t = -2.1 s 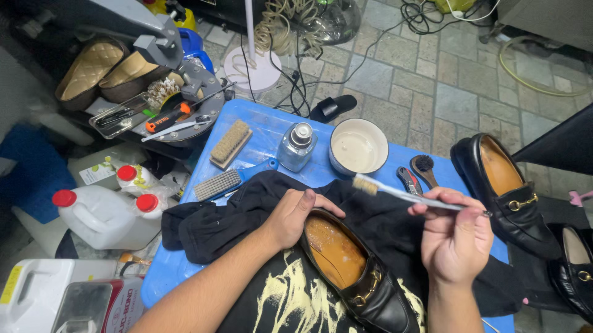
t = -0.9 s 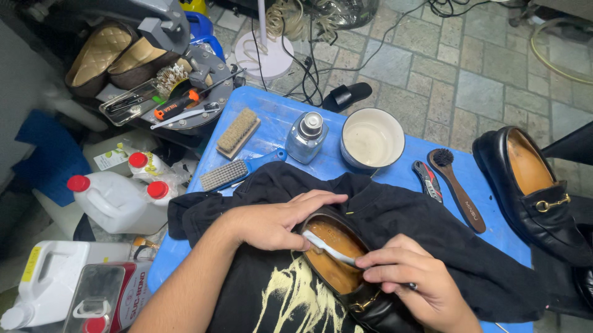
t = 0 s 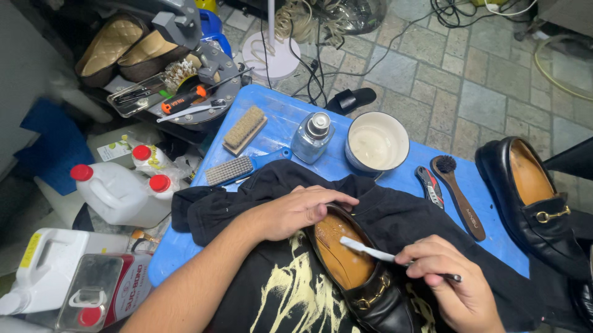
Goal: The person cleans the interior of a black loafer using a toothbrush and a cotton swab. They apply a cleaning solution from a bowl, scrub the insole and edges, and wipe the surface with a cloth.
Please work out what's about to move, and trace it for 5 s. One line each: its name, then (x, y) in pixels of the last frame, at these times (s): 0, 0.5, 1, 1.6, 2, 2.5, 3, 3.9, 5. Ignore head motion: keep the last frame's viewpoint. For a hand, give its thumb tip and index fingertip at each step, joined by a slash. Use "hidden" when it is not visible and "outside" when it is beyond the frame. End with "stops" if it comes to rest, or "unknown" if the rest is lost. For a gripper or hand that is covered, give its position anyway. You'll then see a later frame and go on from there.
black loafer with gold buckle: (359, 273) (357, 275) (307, 254) (343, 227) (355, 219) (350, 247) stops
white toothbrush: (397, 259) (369, 243) (327, 226) (329, 189) (367, 203) hidden hidden (377, 231) (357, 237)
single cotton swab: hidden hidden hidden hidden hidden hidden hidden (221, 172) (316, 160)
pair of cotton swabs: hidden hidden hidden hidden hidden hidden hidden (221, 185) (258, 229)
left hand: (324, 208)/(353, 202) (332, 204)/(356, 199) (274, 178)/(284, 183) (277, 150)/(288, 155) (295, 146)/(297, 147) (176, 63)/(181, 64) (146, 41)/(149, 45) (198, 188)/(197, 183) (297, 164)/(306, 152)
right hand: (412, 269)/(401, 267) (389, 264)/(382, 262) (355, 236)/(345, 234) (348, 199)/(341, 185) (391, 207)/(387, 196) (392, 195)/(387, 184) (400, 189)/(395, 179) (418, 241)/(410, 230) (399, 246)/(385, 245)

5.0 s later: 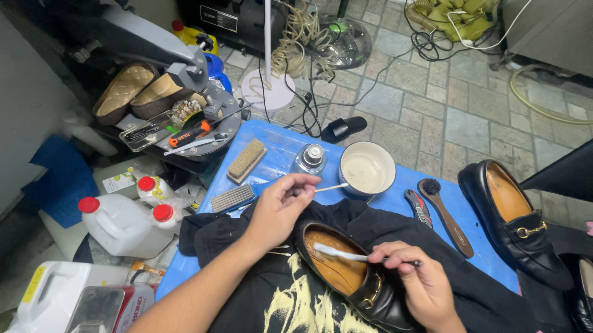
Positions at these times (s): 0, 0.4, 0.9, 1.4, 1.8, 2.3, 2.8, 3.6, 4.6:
black loafer with gold buckle: (357, 277) (357, 277) (357, 277) (357, 277) (357, 277) (357, 277) (357, 277) (361, 292) (359, 293)
white toothbrush: (365, 258) (381, 254) (381, 261) (375, 261) (447, 248) (408, 240) stops
single cotton swab: (328, 189) (337, 202) (343, 211) (344, 213) (341, 209) (353, 228) (349, 236) (336, 244) (336, 244)
left hand: (312, 192)/(319, 182) (317, 202)/(320, 195) (325, 210)/(328, 204) (326, 212)/(328, 205) (324, 211)/(323, 203) (334, 233)/(333, 223) (342, 252)/(340, 222) (315, 282)/(341, 213) (315, 281)/(342, 209)
right hand: (404, 264)/(391, 264) (408, 256)/(398, 255) (405, 269)/(395, 265) (401, 272)/(393, 266) (492, 250)/(487, 244) (395, 247)/(402, 224) (360, 242)/(355, 227) (343, 256)/(347, 248) (338, 251)/(343, 249)

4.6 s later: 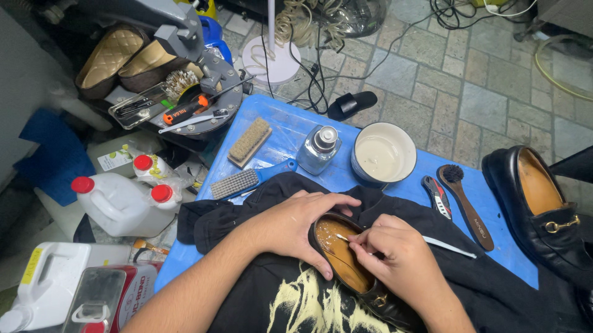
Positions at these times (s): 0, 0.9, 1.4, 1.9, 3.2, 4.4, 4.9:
right hand: (350, 247)/(356, 245) (351, 245)/(358, 245) (351, 247)/(362, 249) (350, 247)/(361, 247) (353, 247)/(368, 251) (354, 248)/(373, 253) (347, 244)/(359, 247)

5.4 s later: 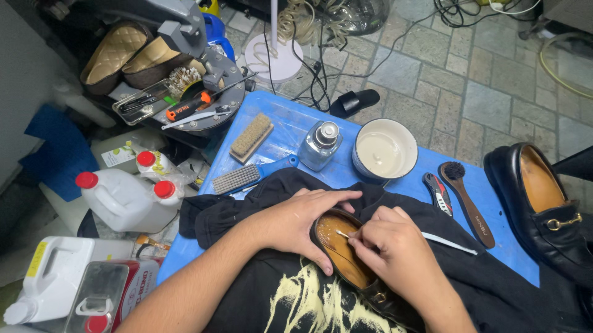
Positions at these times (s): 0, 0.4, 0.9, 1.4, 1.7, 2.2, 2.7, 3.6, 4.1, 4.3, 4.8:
black loafer with gold buckle: (365, 274) (365, 273) (365, 274) (366, 274) (365, 275) (365, 276) (365, 277) (367, 277) (380, 272) stops
white toothbrush: (433, 237) (433, 237) (433, 237) (433, 237) (433, 237) (433, 237) (433, 237) (433, 237) (432, 236) (427, 242) (420, 258)
single cotton swab: (348, 237) (349, 237) (347, 236) (346, 232) (347, 237) (348, 250) (347, 249) (358, 249) (466, 225) stops
right hand: (351, 244)/(368, 248) (350, 242)/(365, 246) (346, 241)/(363, 246) (350, 241)/(368, 246) (354, 246)/(368, 248) (356, 256)/(375, 259) (352, 252)/(374, 256) (362, 254)/(384, 256) (464, 250)/(485, 238) (445, 259)/(458, 241) (450, 287)/(442, 265)

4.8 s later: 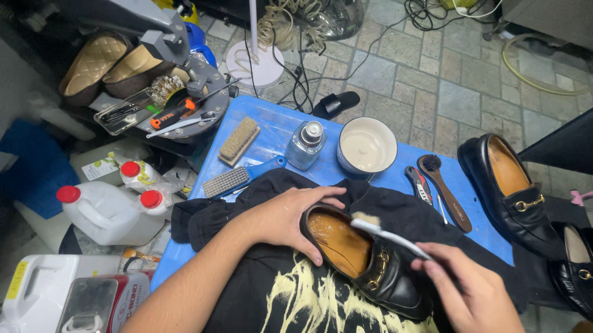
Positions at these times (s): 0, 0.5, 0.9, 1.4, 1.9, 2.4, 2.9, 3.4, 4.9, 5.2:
white toothbrush: (403, 242) (351, 225) (349, 225) (353, 237) (353, 236) (402, 169) (404, 167) (348, 233) (359, 241) (357, 239)
right hand: (432, 268)/(424, 248) (362, 234)/(356, 221) (360, 241)/(348, 225) (357, 244)/(358, 234) (358, 245)/(356, 236) (415, 183)/(408, 169) (415, 180)/(410, 168) (362, 251)/(358, 236) (366, 253)/(364, 241) (372, 258)/(368, 243)

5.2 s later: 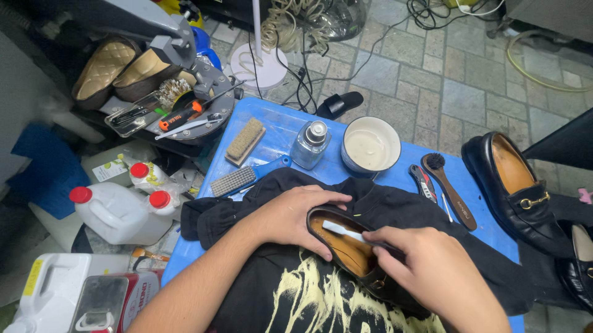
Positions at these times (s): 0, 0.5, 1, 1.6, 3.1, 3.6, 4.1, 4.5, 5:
black loafer with gold buckle: (367, 259) (353, 239) (367, 250) (378, 253) (347, 249) (348, 250) (348, 249) (351, 249) (338, 243)
white toothbrush: (361, 237) (385, 261) (387, 289) (414, 259) (375, 264) (392, 261) (376, 241) (413, 257) (488, 242)
left hand: (327, 262)/(352, 196) (336, 271)/(314, 226) (352, 289)/(340, 238) (380, 236)/(391, 210) (328, 269)/(355, 216) (330, 271)/(355, 216) (333, 273)/(358, 210) (332, 273)/(357, 208) (323, 273)/(337, 201)
right hand: (376, 255)/(372, 240) (403, 282)/(396, 261) (424, 322)/(415, 297) (427, 289)/(423, 269) (411, 280)/(396, 273) (409, 266)/(393, 260) (385, 259)/(371, 249) (438, 271)/(421, 266) (523, 260)/(515, 254)

